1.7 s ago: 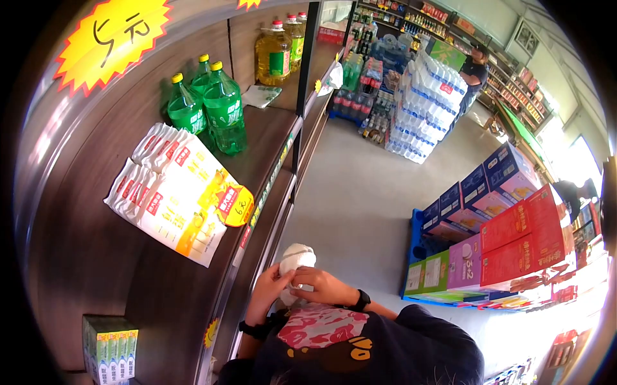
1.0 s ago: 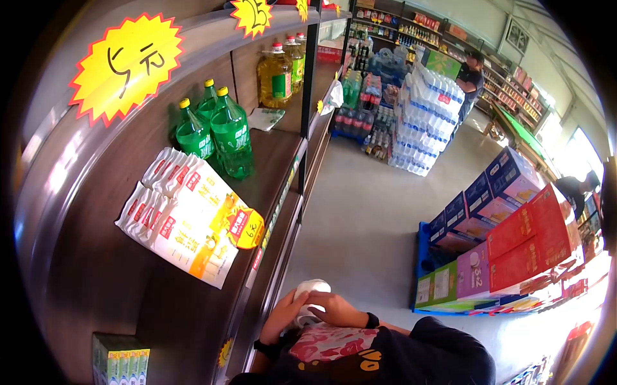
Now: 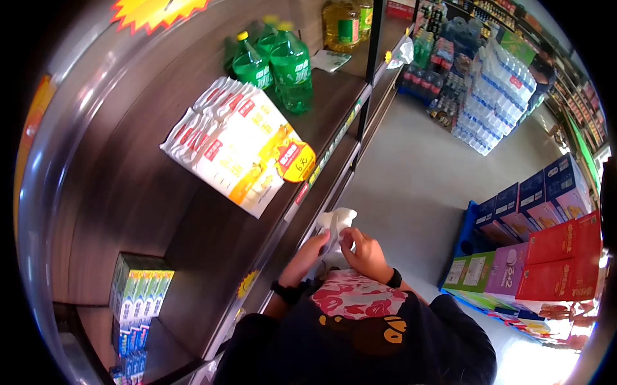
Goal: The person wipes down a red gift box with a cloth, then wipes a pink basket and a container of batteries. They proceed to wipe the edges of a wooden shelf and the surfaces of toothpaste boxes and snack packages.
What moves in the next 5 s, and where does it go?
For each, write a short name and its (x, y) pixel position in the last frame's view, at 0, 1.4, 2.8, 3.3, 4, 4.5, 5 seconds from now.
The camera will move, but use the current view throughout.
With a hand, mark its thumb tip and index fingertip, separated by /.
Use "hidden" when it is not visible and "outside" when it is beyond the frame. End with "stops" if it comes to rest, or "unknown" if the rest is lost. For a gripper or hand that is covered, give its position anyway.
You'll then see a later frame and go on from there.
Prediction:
white cloth with grey stripes: (335, 228) (334, 223) (367, 219) (399, 262) (475, 282) (508, 235) (594, 236)
left hand: (324, 227)/(336, 232) (311, 210)/(331, 205) (349, 230)/(353, 220) (373, 261)/(378, 262) (467, 256)/(465, 263) (509, 226)/(512, 223) (580, 231)/(597, 224)
right hand: (342, 241)/(345, 231) (341, 231)/(344, 225) (378, 247)/(379, 239) (404, 264)/(401, 271) (491, 291)/(483, 300) (516, 244)/(517, 242) (581, 265)/(586, 253)

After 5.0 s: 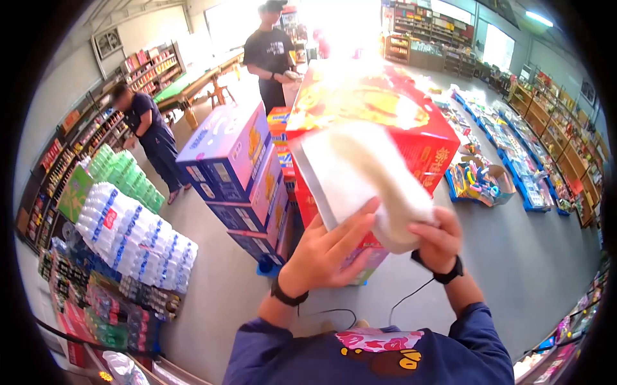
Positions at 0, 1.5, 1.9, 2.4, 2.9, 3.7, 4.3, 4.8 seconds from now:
white cloth with grey stripes: (364, 181) (390, 147) (391, 158) (399, 129) (383, 193) (349, 210) (386, 297) (415, 296)
left hand: (363, 246)/(370, 206) (381, 103)/(367, 109) (386, 111)/(377, 118) (388, 140)/(380, 146) (387, 194)/(376, 176) (353, 205)/(349, 192) (336, 239)/(332, 221) (325, 211)/(321, 198)
right hand: (420, 221)/(409, 218) (389, 111)/(375, 94) (391, 114)/(395, 120) (402, 144)/(402, 149) (368, 202)/(375, 177) (343, 216)/(348, 190) (394, 265)/(394, 278) (431, 272)/(433, 283)

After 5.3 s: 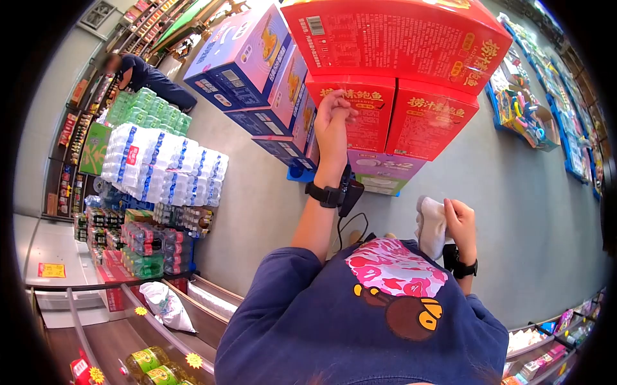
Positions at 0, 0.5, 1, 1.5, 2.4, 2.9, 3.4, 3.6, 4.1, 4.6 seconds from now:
white cloth with grey stripes: (431, 227) (427, 232) (415, 208) (426, 190) (480, 51) outside (456, 40) (472, 54) (477, 57) (467, 57)
left hand: (348, 106)/(347, 91) (344, 96)/(344, 95) (350, 95)/(348, 98) (358, 110)/(351, 109) (440, 122)/(424, 119) (442, 129)/(423, 143) (463, 37)/(460, 29) (449, 40)/(447, 33) (450, 47)/(455, 54) (486, 68)/(484, 69)
right hand: (445, 198)/(451, 213) (443, 206)/(449, 220) (426, 196)/(431, 211) (444, 163)/(446, 184) (473, 27)/(469, 31) outside (462, 45)/(461, 42) (468, 48)/(467, 46) (473, 54)/(472, 52) (462, 49)/(461, 47)

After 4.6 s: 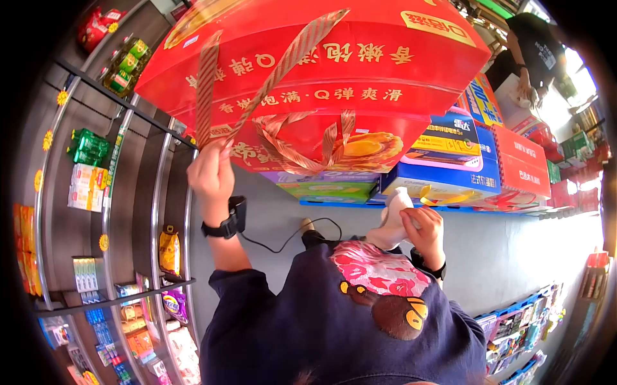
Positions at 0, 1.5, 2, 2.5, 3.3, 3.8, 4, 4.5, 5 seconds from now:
white cloth with grey stripes: (391, 220) (406, 194) (412, 191) (400, 188) (392, 211) (378, 238) (363, 223) (373, 211) (387, 191)
left hand: (224, 145)/(221, 142) (368, 172)/(359, 178) (306, 170)/(300, 180) (293, 166)/(286, 176) (308, 182)/(293, 162) (371, 230)/(369, 219) (349, 219)/(346, 203) (367, 215)/(363, 179) (368, 219)/(367, 207)
right hand: (405, 213)/(408, 211) (418, 158)/(432, 119) (426, 156)/(440, 114) (418, 154)/(433, 115) (405, 177)/(403, 155) (375, 222)/(360, 216) (371, 197)/(359, 188) (380, 205)/(382, 193) (410, 197)/(429, 187)

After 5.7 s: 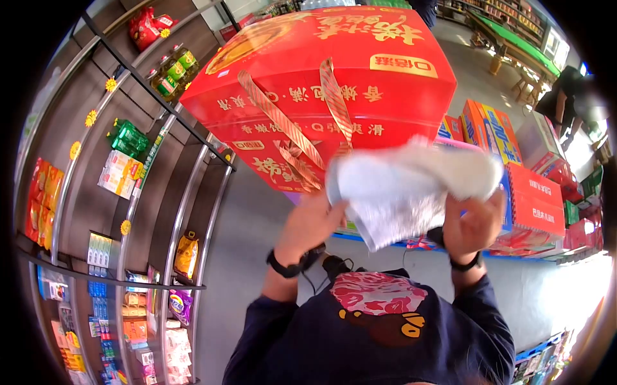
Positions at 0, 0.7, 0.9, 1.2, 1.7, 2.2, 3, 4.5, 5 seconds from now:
white cloth with grey stripes: (405, 188) (360, 43) (352, 42) (346, 42) (347, 41) (342, 52) (335, 199) (304, 185) (331, 183)
left hand: (342, 179)/(340, 175) (345, 58)/(335, 44) (337, 64)/(331, 47) (336, 64)/(332, 49) (335, 73)/(332, 52) (347, 90)/(337, 56) (315, 178)/(331, 171) unknown
right hand: (456, 172)/(471, 171) (354, 58)/(360, 43) (339, 64)/(361, 49) (341, 65)/(365, 49) (340, 69)/(362, 50) (350, 81)/(356, 52) (331, 194)/(336, 174) (302, 185)/(302, 161) unknown

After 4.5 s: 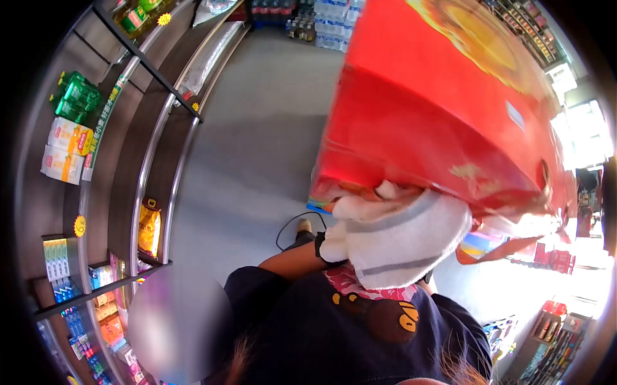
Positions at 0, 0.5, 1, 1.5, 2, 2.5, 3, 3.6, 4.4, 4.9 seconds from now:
white cloth with grey stripes: (400, 236) (429, 238) (434, 228) (463, 239) (455, 239) (427, 233) (426, 234) (463, 266) (473, 278) (460, 223)

